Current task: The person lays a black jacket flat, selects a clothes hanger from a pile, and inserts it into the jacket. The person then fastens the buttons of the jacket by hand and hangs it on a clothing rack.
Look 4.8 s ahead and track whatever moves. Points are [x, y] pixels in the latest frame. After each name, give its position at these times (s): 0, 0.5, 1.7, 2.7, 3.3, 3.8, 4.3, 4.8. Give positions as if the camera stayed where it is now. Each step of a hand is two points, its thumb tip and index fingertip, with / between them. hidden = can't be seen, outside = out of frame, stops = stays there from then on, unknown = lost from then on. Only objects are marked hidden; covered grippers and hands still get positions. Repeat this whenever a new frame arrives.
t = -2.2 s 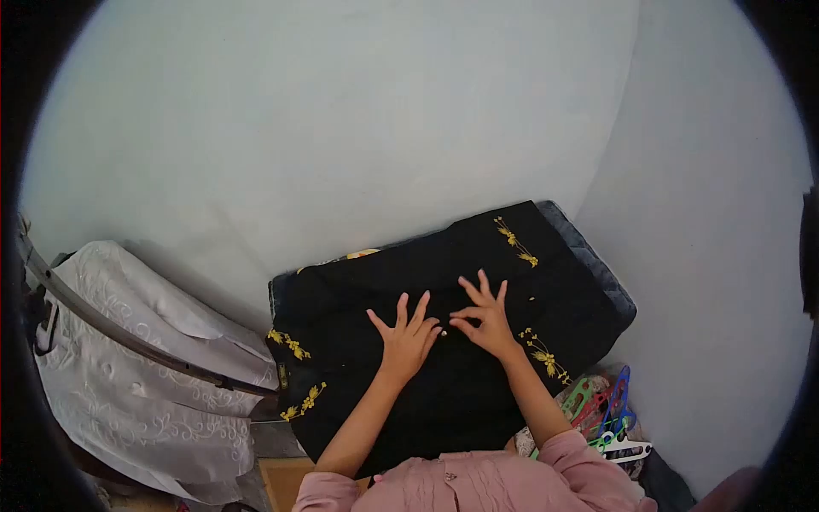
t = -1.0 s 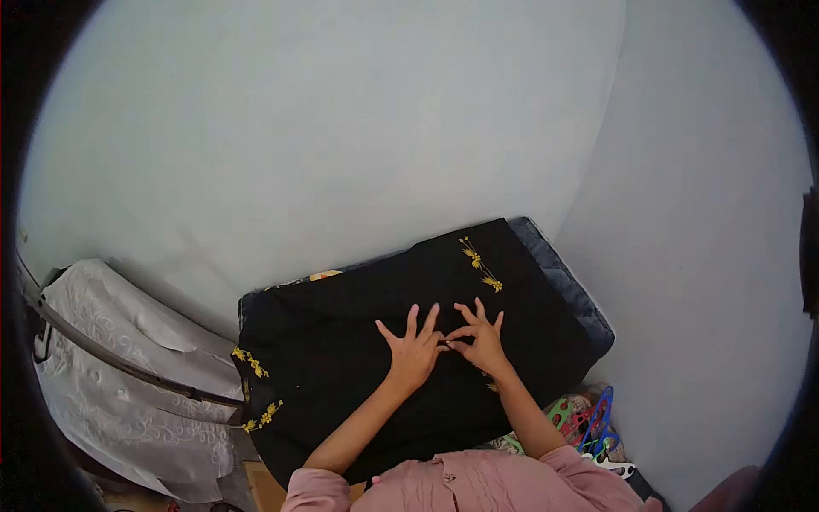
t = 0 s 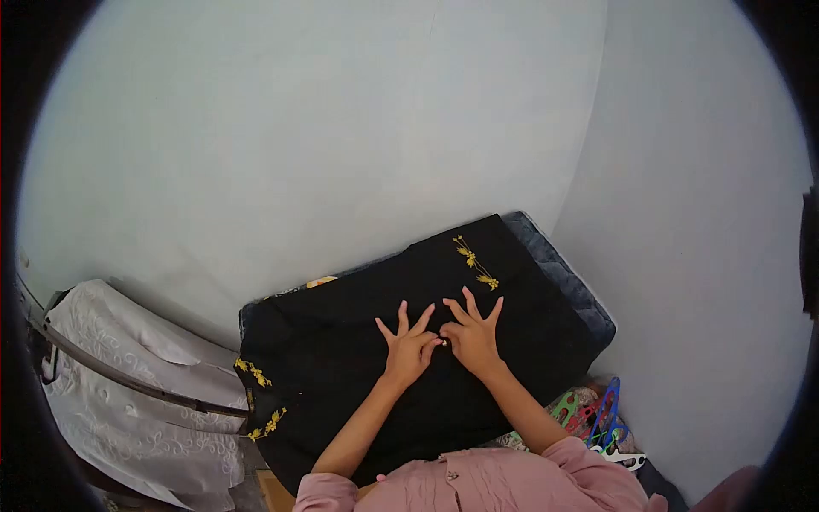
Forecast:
black jacket with yellow embroidery: [409, 351] [405, 350] [413, 348] [399, 342] [403, 356] [396, 357] [396, 361] [406, 347]
left hand: [438, 344]/[438, 342] [478, 333]/[482, 321] [361, 374]/[367, 350] [295, 303]/[290, 298] [457, 292]/[450, 266] [437, 264]/[433, 279] [446, 267]/[438, 270] [426, 324]/[420, 303]
right hand: [448, 336]/[446, 335] [496, 330]/[494, 321] [530, 307]/[511, 293] [478, 239]/[479, 225] [508, 261]/[514, 251] [477, 246]/[485, 219] [488, 245]/[498, 242] [536, 303]/[533, 289]

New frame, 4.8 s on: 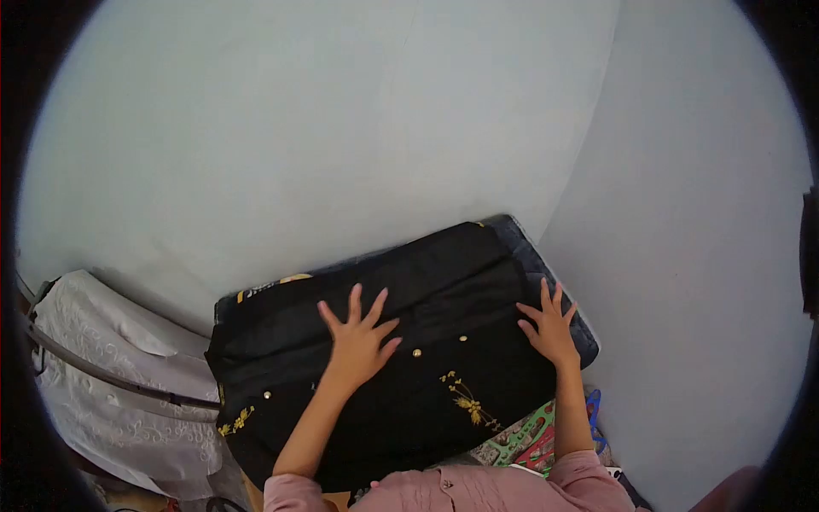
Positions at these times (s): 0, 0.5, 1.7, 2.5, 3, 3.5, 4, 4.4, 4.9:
black jacket with yellow embroidery: [384, 352] [375, 355] [377, 364] [392, 366] stops
white plastic hanger: hidden hidden hidden [548, 493] [548, 493] [548, 493] [548, 493] [553, 496] outside
left hand: [397, 342]/[392, 319] [292, 402]/[283, 388] [302, 462]/[264, 432] [309, 461]/[283, 436] outside/[510, 496] [516, 500]/[534, 491] [519, 489]/[530, 483] [526, 499]/[532, 496] [537, 503]/[550, 497]
right hand: [520, 326]/[520, 309] [525, 338]/[525, 331] [496, 391]/[510, 369] [512, 452]/[530, 435] outside/[511, 499] outside/[568, 506] [553, 510]/[562, 500] outside outside

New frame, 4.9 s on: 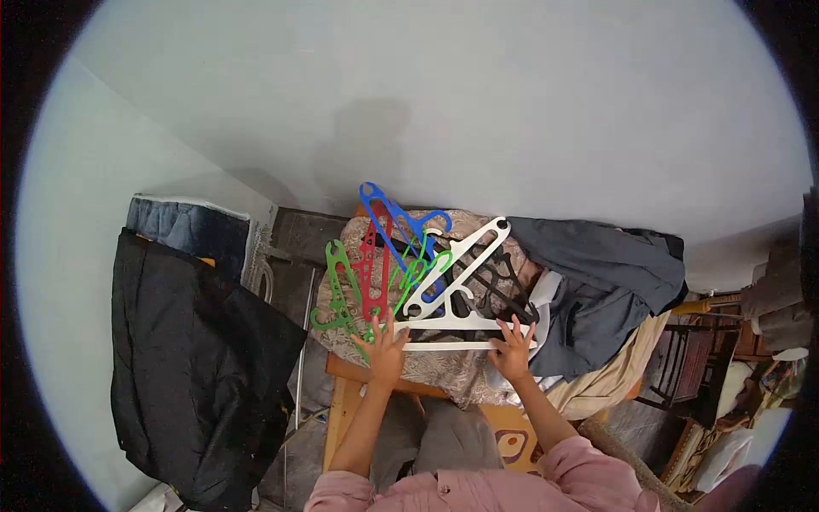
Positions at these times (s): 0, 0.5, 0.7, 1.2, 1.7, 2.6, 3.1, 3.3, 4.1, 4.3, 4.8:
white plastic hanger: [458, 330] [467, 344] [486, 338] [473, 249] stops
black hanger with metal hook: [430, 337] [430, 337] [430, 337] [430, 337] [467, 314] [533, 358] [487, 341] [470, 343] [420, 367] [386, 367] [235, 391]
left hand: [401, 348]/[406, 332] [403, 360]/[404, 340] [410, 359]/[407, 332] [438, 340]/[444, 319] [436, 335]/[444, 313] [501, 336]/[485, 328] [455, 357]/[438, 368] [440, 362]/[422, 375] [396, 381]/[383, 380] [360, 391]/[348, 391] [234, 441]/[231, 436]
right hand: [492, 349]/[493, 344] [501, 367]/[496, 360] [510, 359]/[506, 354] [474, 316]/[480, 295] [468, 335]/[479, 322] [557, 396]/[561, 376] [523, 344]/[518, 333] [504, 331]/[504, 330] [470, 370]/[456, 357] [455, 356]/[431, 345] [299, 379]/[246, 347]

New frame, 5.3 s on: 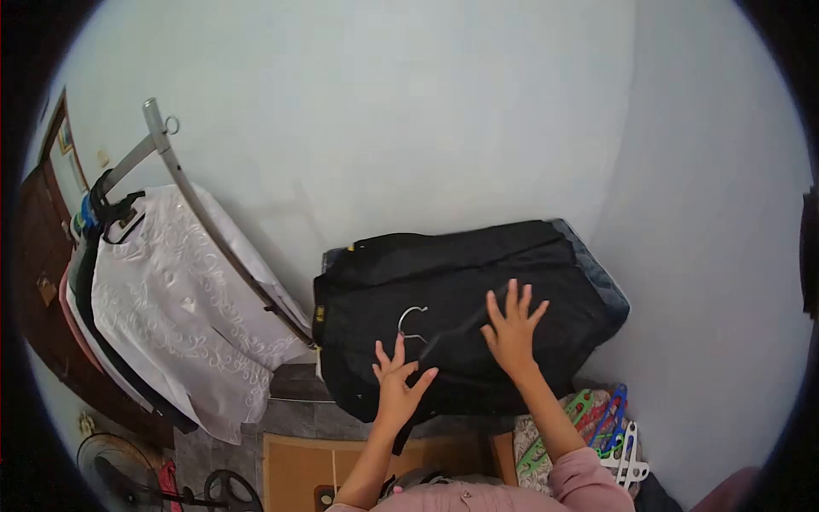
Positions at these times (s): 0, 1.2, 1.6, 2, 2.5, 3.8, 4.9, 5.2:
black jacket with yellow embroidery: [454, 320] [436, 290] [423, 284] [423, 284] [416, 295] [417, 296] [435, 310] [436, 319]
black hanger with metal hook: [445, 338] [325, 288] [321, 283] [325, 289] [337, 291] [322, 310] stops
left hand: [437, 373]/[423, 372] [327, 302]/[326, 314] [327, 292]/[324, 302] [334, 297]/[326, 297] [344, 357]/[340, 369] [365, 318]/[349, 326] [350, 333]/[351, 328] [362, 319]/[354, 322]
right hand: [486, 329]/[492, 294] [393, 217]/[386, 213] [380, 291]/[374, 273] [320, 287]/[320, 277] [326, 279]/[323, 269] [306, 298]/[304, 287] [408, 379]/[396, 350] [444, 380]/[443, 368]

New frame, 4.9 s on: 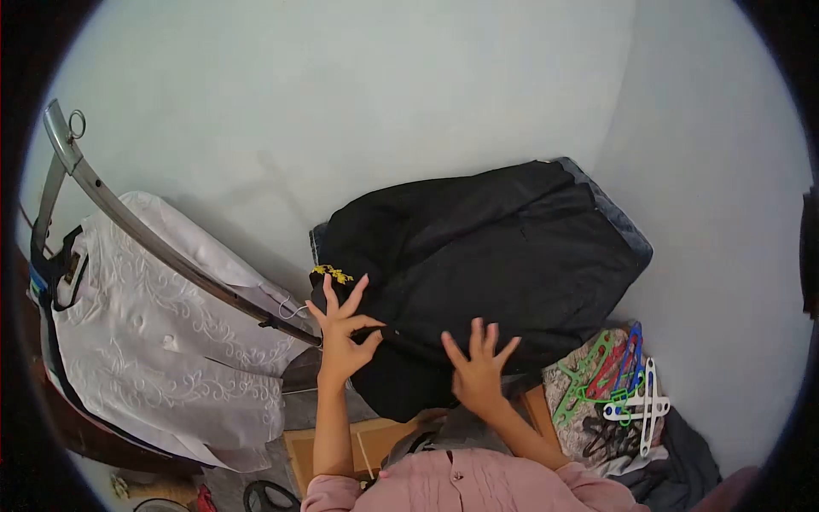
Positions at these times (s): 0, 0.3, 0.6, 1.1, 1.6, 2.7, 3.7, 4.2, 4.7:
black jacket with yellow embroidery: [473, 282] [469, 289] [468, 284] [472, 275] [485, 271] [479, 266] [458, 263] [453, 259] [452, 255]
left hand: [381, 335]/[380, 329] [391, 313]/[381, 320] [440, 325]/[437, 307] [466, 280]/[454, 280] [426, 280]/[415, 268] [444, 284]/[459, 269] [394, 305]/[384, 305] stops
right hand: [455, 367]/[438, 339] [495, 359]/[492, 346] [532, 314]/[530, 306] [552, 358]/[550, 332] [590, 223]/[586, 191] [529, 181]/[518, 179] [399, 291]/[388, 287] [393, 282]/[388, 285] [393, 296]/[384, 291]

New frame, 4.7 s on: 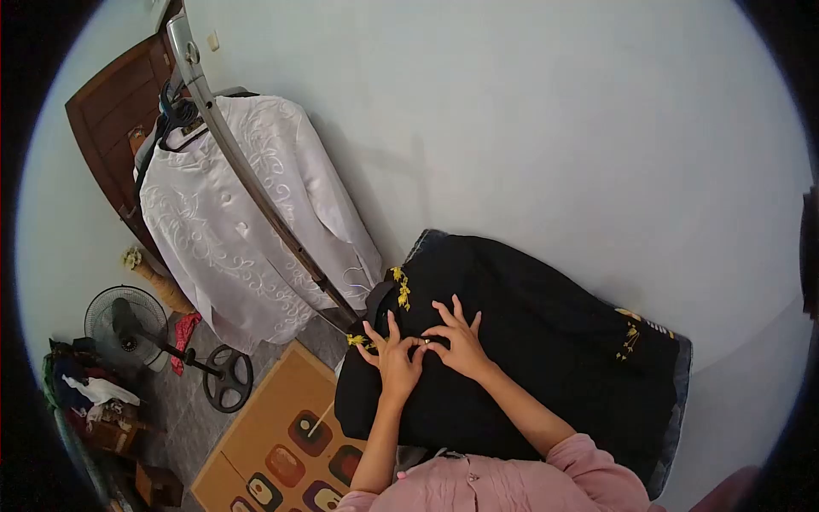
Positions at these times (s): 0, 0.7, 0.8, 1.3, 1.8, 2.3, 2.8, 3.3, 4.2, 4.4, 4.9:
black jacket with yellow embroidery: [508, 358] [508, 364] [508, 364] [509, 364] [510, 369] [522, 382] [528, 383] stops
left hand: [423, 349]/[419, 345] [421, 345]/[419, 335] [420, 346]/[420, 338] [421, 346]/[418, 343] [421, 352]/[422, 340] [447, 368]/[450, 346] [483, 367]/[493, 355] [531, 367]/[536, 364] [529, 373]/[525, 368] [523, 375]/[523, 370] [522, 378]/[527, 372]
right hand: [428, 348]/[426, 338] [431, 345]/[430, 338] [434, 343]/[430, 337] [434, 340]/[440, 337] [457, 356]/[448, 342] [557, 403]/[542, 376] [575, 393]/[568, 373] [559, 376]/[552, 366] [529, 390]/[535, 381] stops

